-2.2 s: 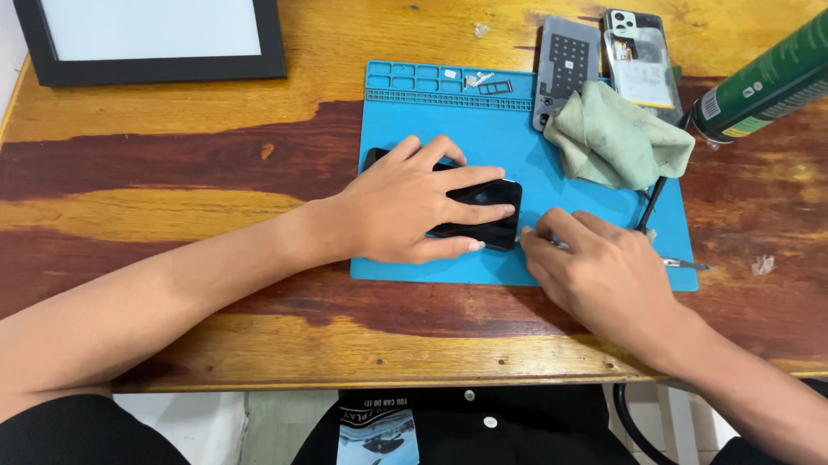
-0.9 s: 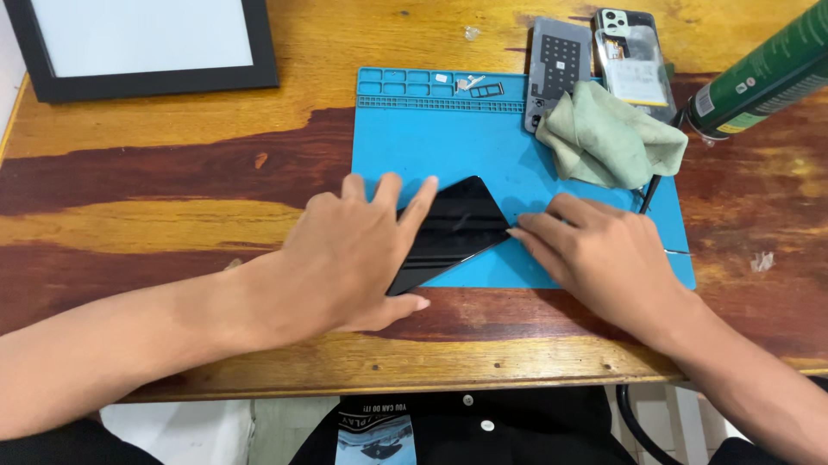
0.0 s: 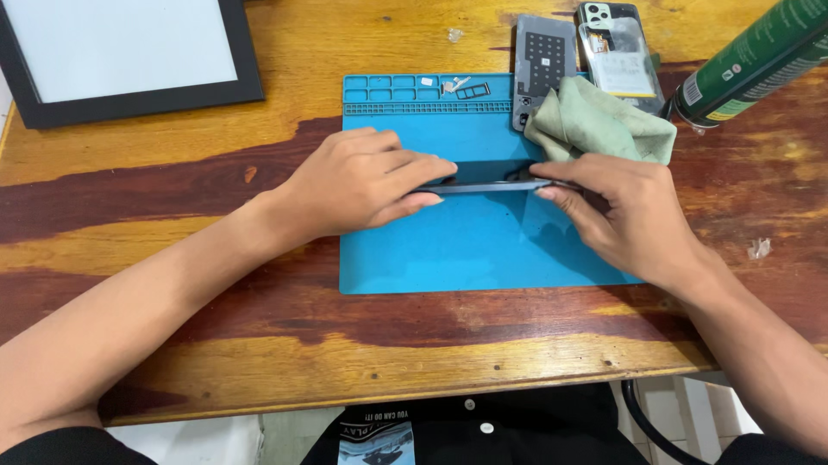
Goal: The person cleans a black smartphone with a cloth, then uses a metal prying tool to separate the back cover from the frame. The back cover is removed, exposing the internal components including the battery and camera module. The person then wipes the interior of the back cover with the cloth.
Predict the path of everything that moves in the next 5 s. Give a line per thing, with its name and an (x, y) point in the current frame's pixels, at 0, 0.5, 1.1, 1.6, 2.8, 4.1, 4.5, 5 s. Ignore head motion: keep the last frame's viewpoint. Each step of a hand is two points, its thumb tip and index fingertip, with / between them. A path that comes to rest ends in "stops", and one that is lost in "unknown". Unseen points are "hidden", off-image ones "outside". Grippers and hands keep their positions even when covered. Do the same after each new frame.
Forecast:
black smartphone: (463, 182) (464, 189) (464, 197) (457, 203) (465, 190) stops
metal prying tool: (589, 192) (601, 179) (598, 161) (624, 176) (570, 200) (560, 208) (570, 207) (605, 207)
left hand: (437, 206)/(447, 167) (435, 218)/(431, 176) (435, 224)/(439, 186) (429, 233)/(440, 183) (426, 196)/(401, 131) (435, 228)/(457, 142) (428, 232)/(457, 147) (425, 233)/(453, 155)
right hand: (541, 194)/(537, 166) (566, 174)/(555, 160) (574, 170)/(583, 174) (575, 182)/(566, 175) (550, 219)/(550, 199) (533, 240)/(534, 194) (534, 221)/(522, 182) (563, 216)/(551, 202)

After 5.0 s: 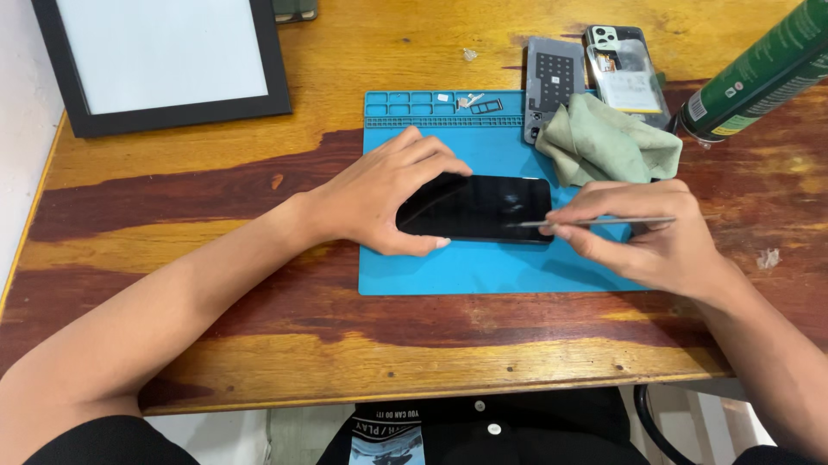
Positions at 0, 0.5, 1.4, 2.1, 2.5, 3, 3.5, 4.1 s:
metal prying tool: (605, 222) (593, 226) (593, 234) (578, 260) (556, 248) (547, 229) (550, 217) (549, 236)
left hand: (435, 247)/(462, 174) (436, 246)/(462, 182) (439, 249)/(463, 180) (432, 251)/(462, 176) (428, 253)/(461, 177) (426, 249)/(457, 179) (426, 249)/(458, 189) (422, 252)/(457, 198)
right hand: (566, 230)/(555, 217) (561, 244)/(543, 237) (553, 248)/(537, 236) (537, 266)/(522, 247) (511, 257)/(505, 242) (513, 245)/(500, 239) (517, 232)/(502, 231) (509, 247)/(493, 240)

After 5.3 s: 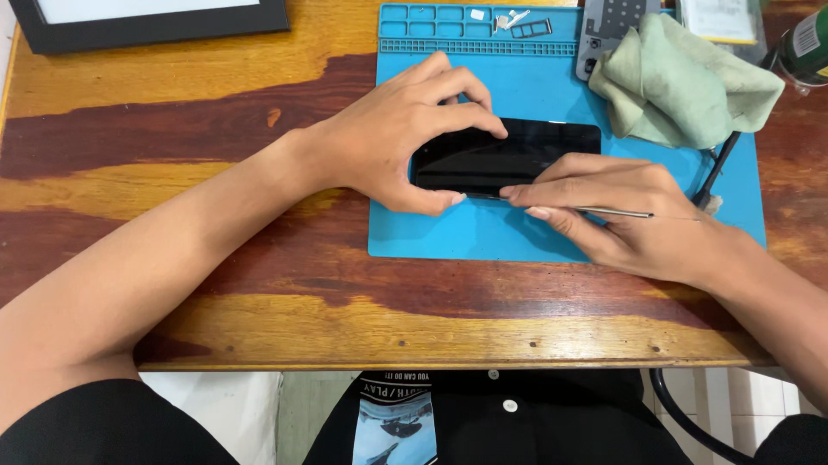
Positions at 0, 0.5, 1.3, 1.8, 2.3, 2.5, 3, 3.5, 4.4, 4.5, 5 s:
metal prying tool: (591, 209) (601, 224) (617, 248) (607, 258) (636, 214) (637, 196) (640, 187) (638, 191) (622, 197) (615, 200) (614, 199)
left hand: (451, 199)/(494, 137) (453, 199)/(491, 129) (456, 194)/(477, 139) (458, 195)/(473, 141) (454, 194)/(477, 141) (459, 199)/(476, 144) (457, 200)/(477, 142) (456, 200)/(480, 141) (461, 200)/(475, 142) stops
right hand: (535, 216)/(516, 200) (547, 216)/(526, 205) (563, 241)/(536, 217) (562, 246)/(538, 217) (578, 222)/(561, 208) (584, 209)/(564, 199) (589, 212)/(568, 202) (581, 215)/(559, 201) (567, 216)/(549, 203) (563, 213)/(544, 201) (558, 212)/(540, 201)

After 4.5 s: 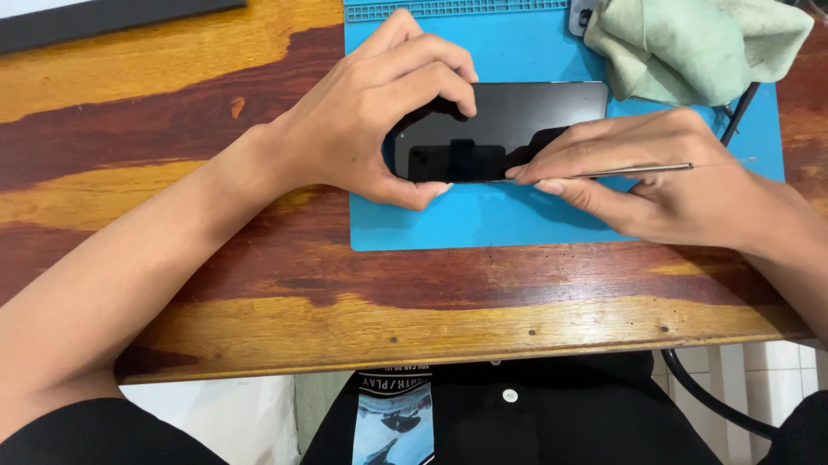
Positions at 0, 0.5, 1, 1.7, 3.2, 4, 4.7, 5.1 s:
metal prying tool: (615, 172) (614, 171) (580, 193) (629, 172) (637, 160) (623, 172) (631, 177) (614, 187)
left hand: (441, 182)/(451, 114) (432, 178)/(449, 117) (438, 180)/(450, 120) (437, 182)/(455, 123) (443, 181)/(460, 124) (432, 180)/(446, 126) (436, 182)/(445, 133) (438, 180)/(445, 133)
right hand: (555, 190)/(533, 177) (550, 189)/(529, 177) (515, 202)/(496, 184) (570, 191)/(549, 178) (579, 192)/(555, 177) (560, 189)/(539, 178) (557, 185)/(543, 179) (553, 198)/(538, 187)

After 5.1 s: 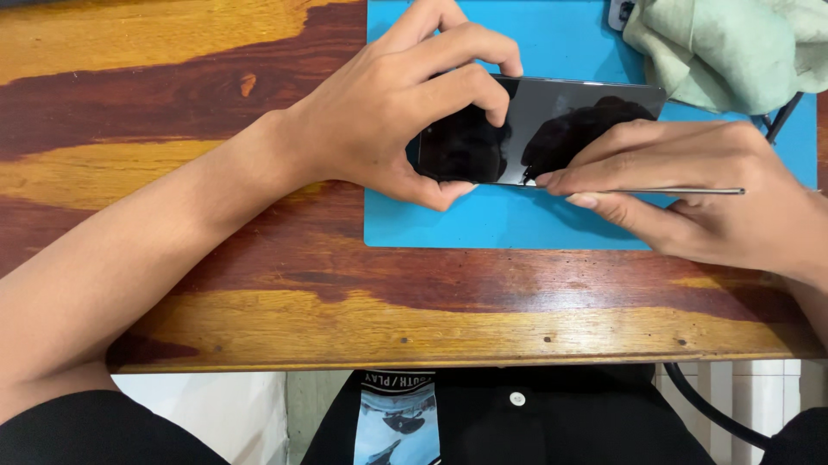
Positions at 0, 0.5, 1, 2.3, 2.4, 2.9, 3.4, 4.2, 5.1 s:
black smartphone: (536, 133) (532, 133) (531, 133) (551, 114) stops
metal prying tool: (653, 190) (667, 188) (664, 202) (651, 199) (663, 191) (679, 193) (638, 207) (591, 248) (553, 234)
left hand: (456, 173)/(473, 122) (458, 175)/(464, 121) (458, 179)/(468, 120) (503, 89)/(517, 57) (500, 87)/(517, 57) (498, 83)/(513, 52) (501, 79)/(514, 55) (501, 78)/(519, 50) (500, 73)/(524, 44)
right hand: (584, 198)/(567, 185) (587, 194)/(568, 183) (580, 204)/(558, 184) (578, 195)/(560, 176) (582, 189)/(565, 173) (593, 189)/(579, 175) (570, 189)/(550, 166) (523, 207)/(500, 175) (501, 208)/(468, 173)

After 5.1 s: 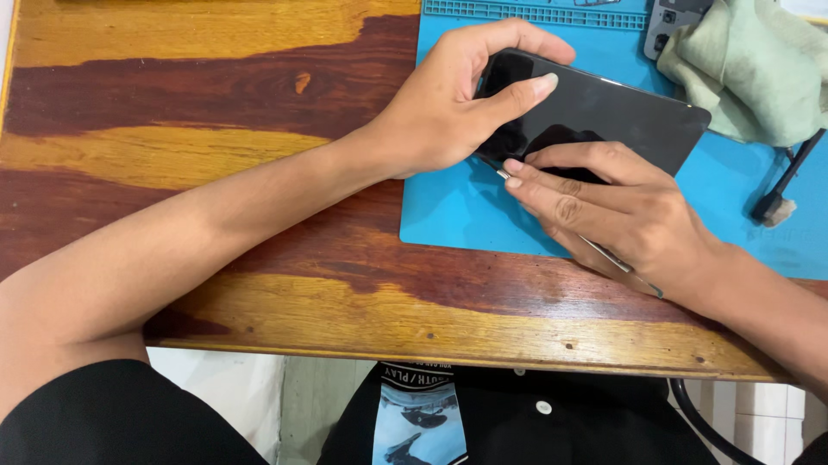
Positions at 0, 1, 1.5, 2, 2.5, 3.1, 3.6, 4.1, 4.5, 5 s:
metal prying tool: (585, 240) (644, 240) (703, 236) (775, 225) (796, 218) (827, 210) outside outside outside outside
right hand: (535, 213)/(510, 177) (599, 228)/(560, 193) (649, 226)/(608, 195) (695, 224)/(666, 204) (738, 216)/(694, 197) (761, 214)/(708, 191) outside outside/(790, 95) outside/(780, 103) outside/(773, 105)

